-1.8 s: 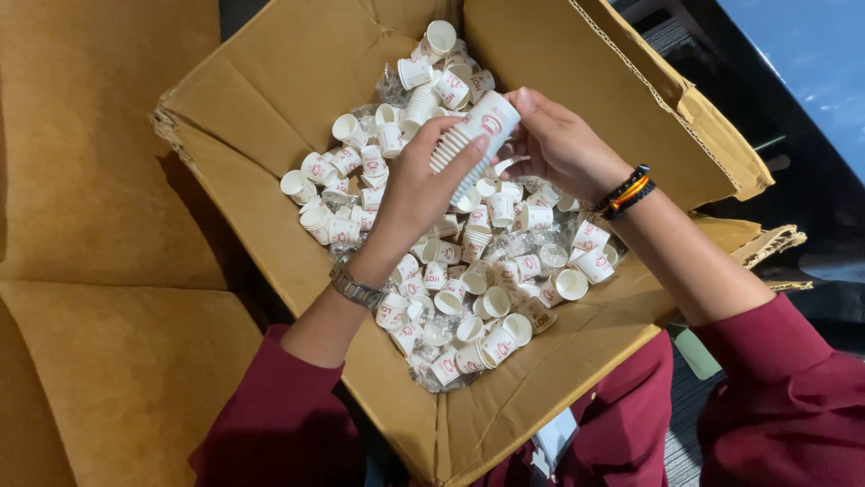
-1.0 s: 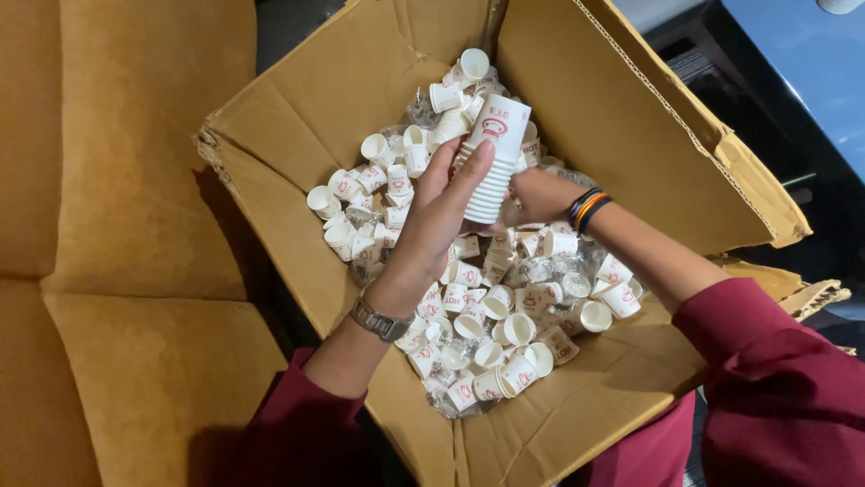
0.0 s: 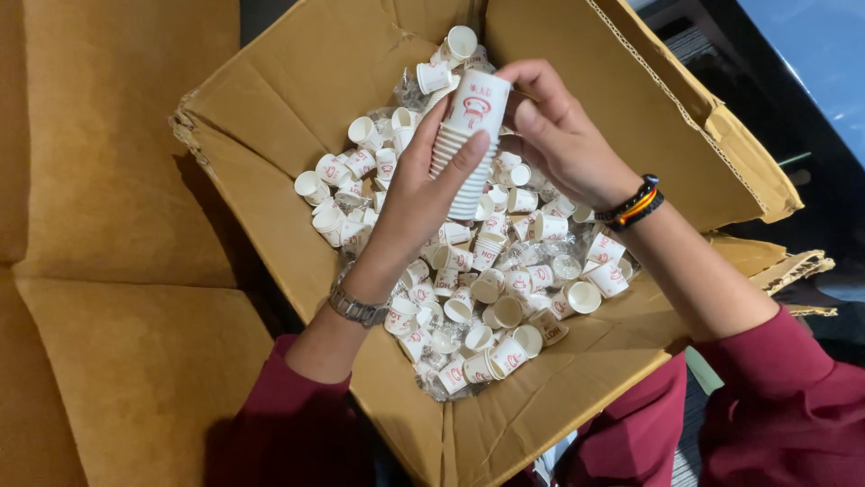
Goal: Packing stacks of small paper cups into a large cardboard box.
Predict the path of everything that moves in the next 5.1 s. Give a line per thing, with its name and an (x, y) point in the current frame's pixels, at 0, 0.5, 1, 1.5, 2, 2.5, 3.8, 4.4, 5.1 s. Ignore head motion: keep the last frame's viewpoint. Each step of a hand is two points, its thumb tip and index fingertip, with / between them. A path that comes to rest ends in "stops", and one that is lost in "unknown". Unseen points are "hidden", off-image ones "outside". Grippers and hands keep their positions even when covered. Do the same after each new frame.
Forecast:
stack of white paper cups: (468, 143) (437, 136) (434, 136) (458, 162) (428, 127) (458, 123) (448, 152) (441, 141) (444, 136)
white paper cup with red print: hidden hidden hidden (486, 89) (420, 75) hidden hidden hidden hidden
white paper cup with red print: hidden hidden hidden hidden hidden hidden hidden (514, 65) (439, 83)
left hand: (482, 138)/(464, 88) (423, 119)/(449, 113) (424, 117)/(442, 113) (483, 147)/(454, 108) (411, 102)/(448, 103) (470, 135)/(459, 121) (462, 152)/(454, 125) (445, 133)/(445, 123) (424, 115)/(443, 95)
right hand: (513, 116)/(498, 82) (425, 233)/(414, 226) (437, 227)/(427, 214) (502, 102)/(495, 63) (485, 148)/(483, 135) (495, 137)/(482, 129) (491, 108)/(451, 72) (513, 78)/(528, 56) (462, 200)/(451, 183)

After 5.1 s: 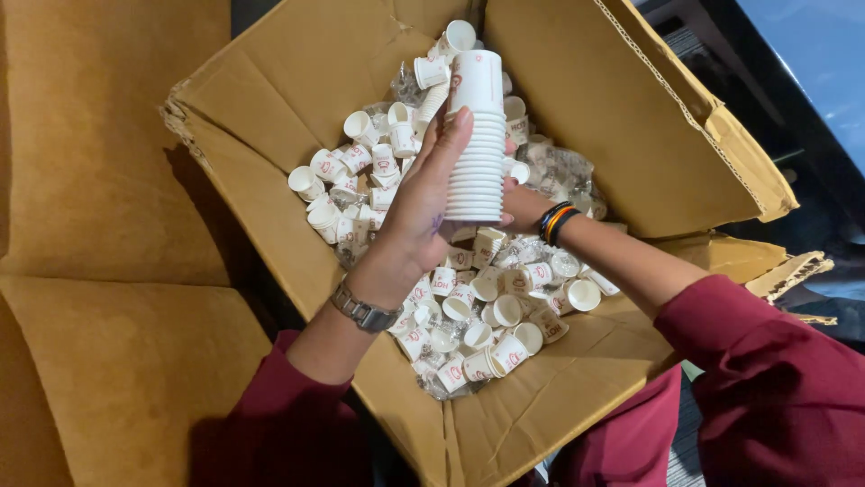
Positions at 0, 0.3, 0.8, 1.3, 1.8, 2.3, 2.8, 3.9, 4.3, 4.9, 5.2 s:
stack of white paper cups: (476, 138) (476, 144) (470, 136) (481, 142) (488, 145) (461, 119) (476, 127) (469, 112) (480, 119) (473, 134) (483, 148)
white paper cup with red print: (476, 81) (473, 88) (466, 82) (488, 88) (508, 122) hidden hidden hidden hidden hidden hidden
white paper cup with red print: hidden hidden hidden hidden (561, 39) (470, 58) (483, 67) hidden hidden hidden hidden
white paper cup with red print: hidden hidden hidden hidden hidden hidden hidden hidden hidden (555, 29) (504, 90)
left hand: (459, 116)/(475, 93) (457, 120)/(478, 107) (453, 115)/(473, 97) (473, 122)/(473, 89) (506, 165)/(476, 124) (461, 105)/(469, 79) (467, 112)/(481, 89) (457, 100)/(472, 80) (469, 107)/(479, 81) (477, 130)/(469, 93) (491, 146)/(466, 94)
right hand: (476, 200)/(465, 183) (481, 225)/(465, 215) (487, 201)/(479, 186) (504, 177)/(498, 174) (585, 41)/outside (487, 168)/(482, 156) (476, 220)/(466, 201) (483, 208)/(467, 179) (489, 183)/(478, 172) (576, 34)/(571, 10) (531, 88)/(502, 52)

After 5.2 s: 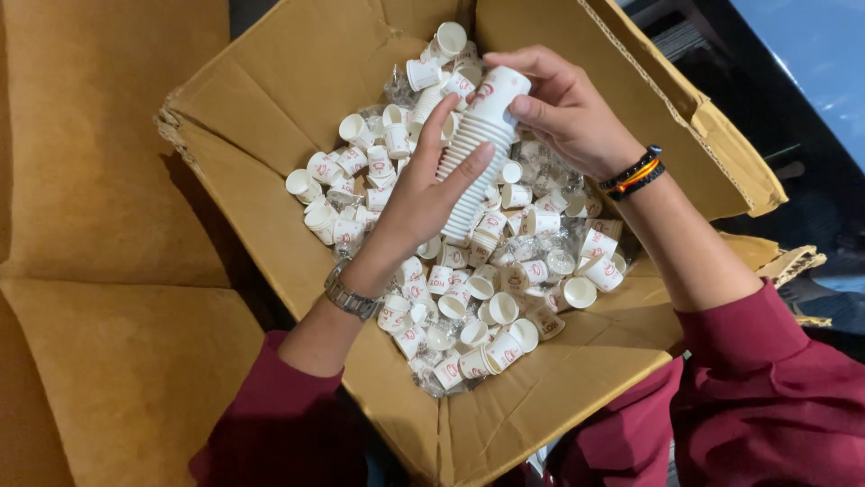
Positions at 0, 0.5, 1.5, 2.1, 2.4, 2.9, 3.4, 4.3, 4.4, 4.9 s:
stack of white paper cups: (478, 154) (430, 117) (476, 121) (480, 104) (493, 112) (478, 86) (484, 82) (499, 112) stops
clear plastic sleeve: hidden hidden (518, 139) (499, 83) (559, 26) (545, 89) (540, 50) stops
white paper cup with red print: (497, 96) (429, 53) (498, 54) (504, 28) (524, 42) outside outside hidden hidden hidden
left hand: (485, 152)/(460, 102) (406, 103)/(449, 107) (452, 98)/(486, 111) (456, 94)/(483, 97) (489, 108)/(509, 100) (449, 64)/(503, 77) (463, 66)/(500, 75) (480, 96)/(499, 93) (480, 96)/(501, 88) (494, 103)/(484, 65)
right hand: (523, 93)/(493, 59) (518, 255)/(512, 244) (534, 88)/(533, 72) (578, 63)/(555, 65) (589, 43)/(588, 19) (587, 78)/(595, 70) (609, 78)/(603, 19) (499, 166)/(495, 47) (498, 165)/(492, 51) (511, 158)/(490, 75)

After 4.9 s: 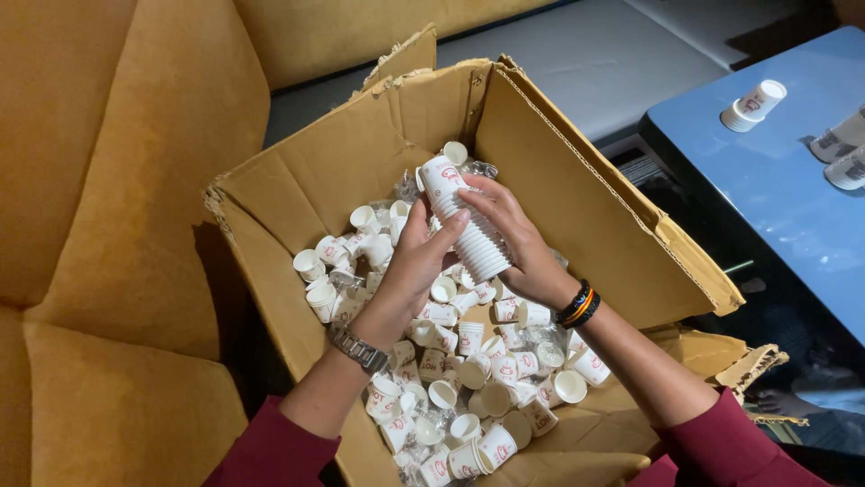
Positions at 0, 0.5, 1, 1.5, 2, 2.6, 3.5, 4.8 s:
stack of white paper cups: (462, 219) (455, 220) (426, 203) (453, 212) (463, 221) (472, 218) (544, 204) (492, 248)
clear plastic sleeve: (481, 176) (481, 176) (481, 176) (481, 176) (504, 204) (487, 198) (446, 184) (414, 201)
left hand: (461, 213)/(452, 186) (450, 213)/(466, 209) (434, 204)/(426, 188) (458, 213)/(454, 198) (469, 220)/(463, 200) (481, 234)/(458, 193) (419, 185)/(408, 177) (457, 232)/(400, 176)
right hand: (476, 255)/(458, 194) (467, 253)/(453, 196) (490, 295)/(478, 288) (461, 278)/(444, 259) (511, 214)/(496, 187) (483, 234)/(493, 157) (567, 225)/(515, 130) (501, 272)/(471, 180)

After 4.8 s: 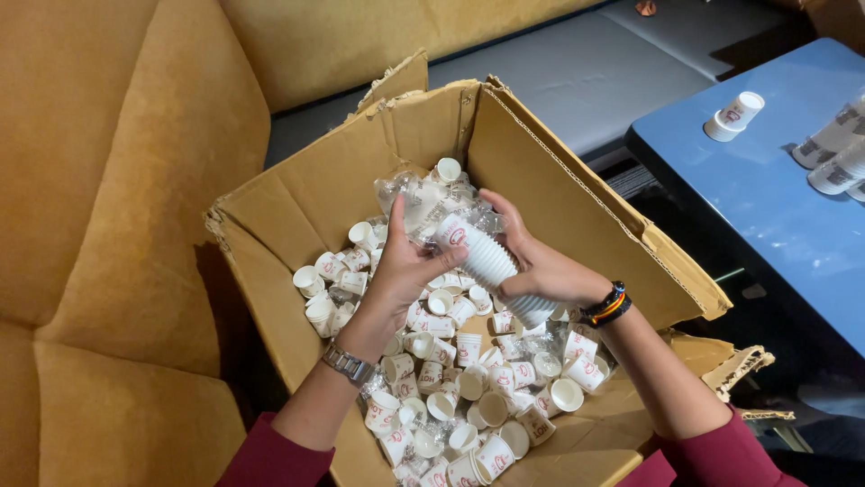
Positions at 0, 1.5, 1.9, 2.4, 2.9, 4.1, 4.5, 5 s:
stack of white paper cups: (495, 268) (494, 261) (474, 264) (443, 245) (467, 222) (457, 233) (455, 224) (465, 229)
clear plastic sleeve: (430, 207) (434, 155) (426, 195) (409, 212) (422, 200) (455, 229) (454, 225) (475, 233)
left hand: (461, 251)/(407, 197) (455, 222)/(460, 200) (465, 230)/(459, 208) (422, 206)/(433, 201) (474, 233)/(458, 192) (472, 228)/(452, 192) (491, 237)/(479, 199) (473, 232)/(461, 211)
right hand: (503, 291)/(476, 202) (499, 286)/(475, 221) (472, 285)/(477, 223) (469, 286)/(457, 223) (502, 237)/(498, 216) (495, 247)/(512, 247) (491, 241)/(494, 220) (507, 231)/(514, 231)

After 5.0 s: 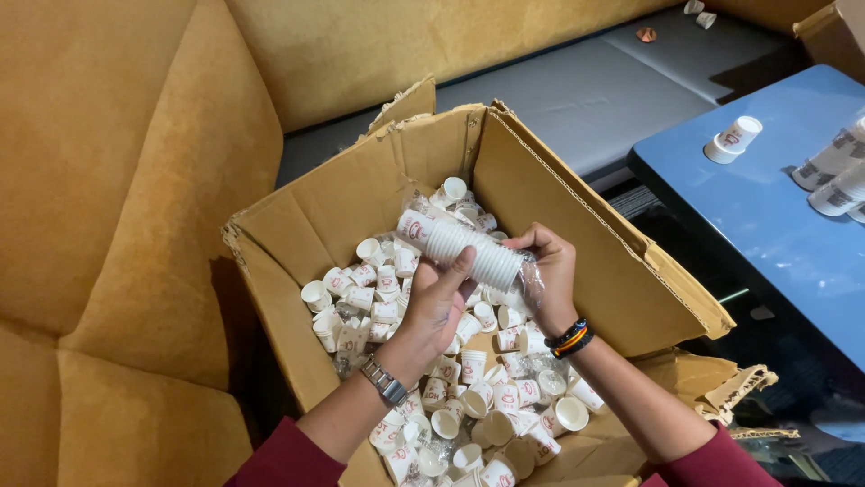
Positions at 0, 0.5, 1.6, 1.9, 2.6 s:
stack of white paper cups: (459, 250) (476, 240) (457, 275) (475, 311) (483, 323)
clear plastic sleeve: (466, 253) (479, 247) (457, 272) (475, 311) (485, 325)
left hand: (467, 253)/(455, 233) (491, 276)/(455, 218) (460, 250)/(450, 216) (477, 281)/(470, 259) (447, 266)/(463, 276)
right hand: (500, 252)/(507, 251) (501, 256)/(509, 251) (475, 267)/(486, 248) (489, 281)/(490, 260) (479, 256)/(464, 250)

